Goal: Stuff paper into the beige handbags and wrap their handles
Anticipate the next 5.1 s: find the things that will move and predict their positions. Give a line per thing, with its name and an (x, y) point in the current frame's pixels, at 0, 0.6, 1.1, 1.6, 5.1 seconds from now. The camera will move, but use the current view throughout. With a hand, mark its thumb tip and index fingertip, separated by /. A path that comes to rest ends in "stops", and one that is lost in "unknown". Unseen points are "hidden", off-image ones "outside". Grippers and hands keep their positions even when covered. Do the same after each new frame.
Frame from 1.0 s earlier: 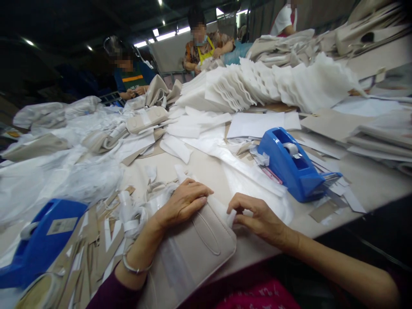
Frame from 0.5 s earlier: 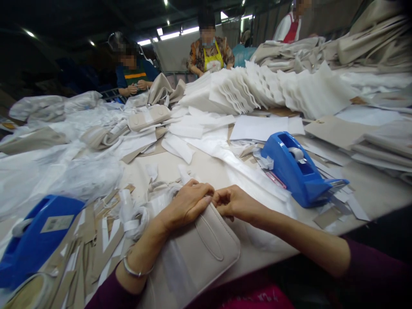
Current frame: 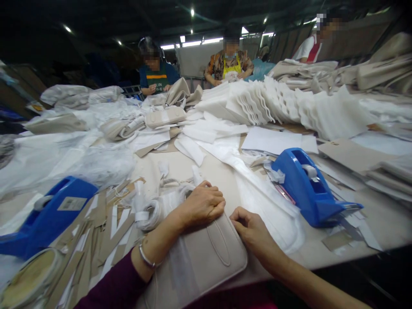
beige handbag with white band: (196, 253) (189, 263) (187, 263) (200, 249) (177, 194)
left hand: (224, 206)/(219, 214) (208, 192)/(219, 188) (137, 263)/(127, 247) (164, 251)/(158, 227) (180, 130)/(179, 128)
right hand: (232, 224)/(234, 230) (204, 210)/(220, 184) (202, 215)/(213, 193) (230, 222)/(237, 190) (144, 235)/(148, 241)

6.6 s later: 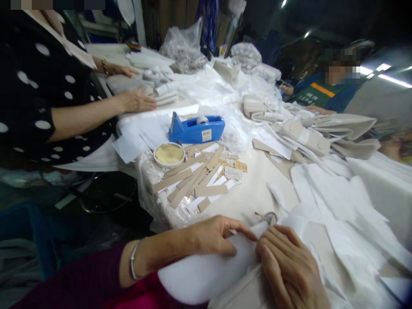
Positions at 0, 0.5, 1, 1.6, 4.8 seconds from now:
beige handbag with white band: (283, 283) hidden hidden (255, 308) outside
left hand: (237, 260)/(259, 241) (240, 246)/(247, 240) (410, 264)/outside (184, 241)/(219, 251) (267, 303)/(254, 232)

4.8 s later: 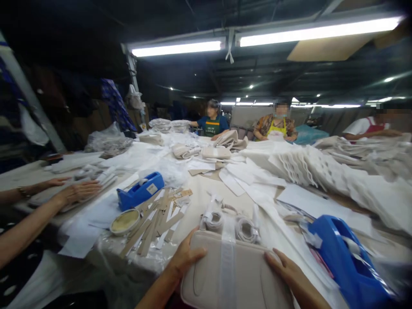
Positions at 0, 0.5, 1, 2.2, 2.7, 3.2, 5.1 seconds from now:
beige handbag with white band: (233, 270) (234, 268) (235, 266) (215, 180) (198, 162) (192, 156) hidden

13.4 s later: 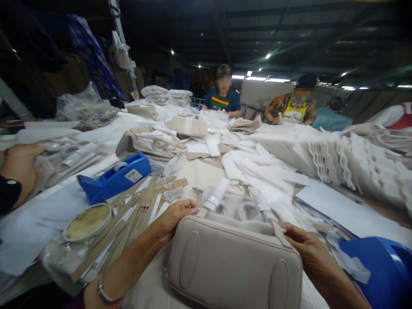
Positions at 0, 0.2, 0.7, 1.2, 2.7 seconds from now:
beige handbag: (235, 257) (231, 262) (228, 263) (222, 271) (195, 266)
right hand: (277, 233)/(276, 236) (285, 230)/(276, 238) (268, 251)/(266, 233) (243, 245)/(245, 207) unknown

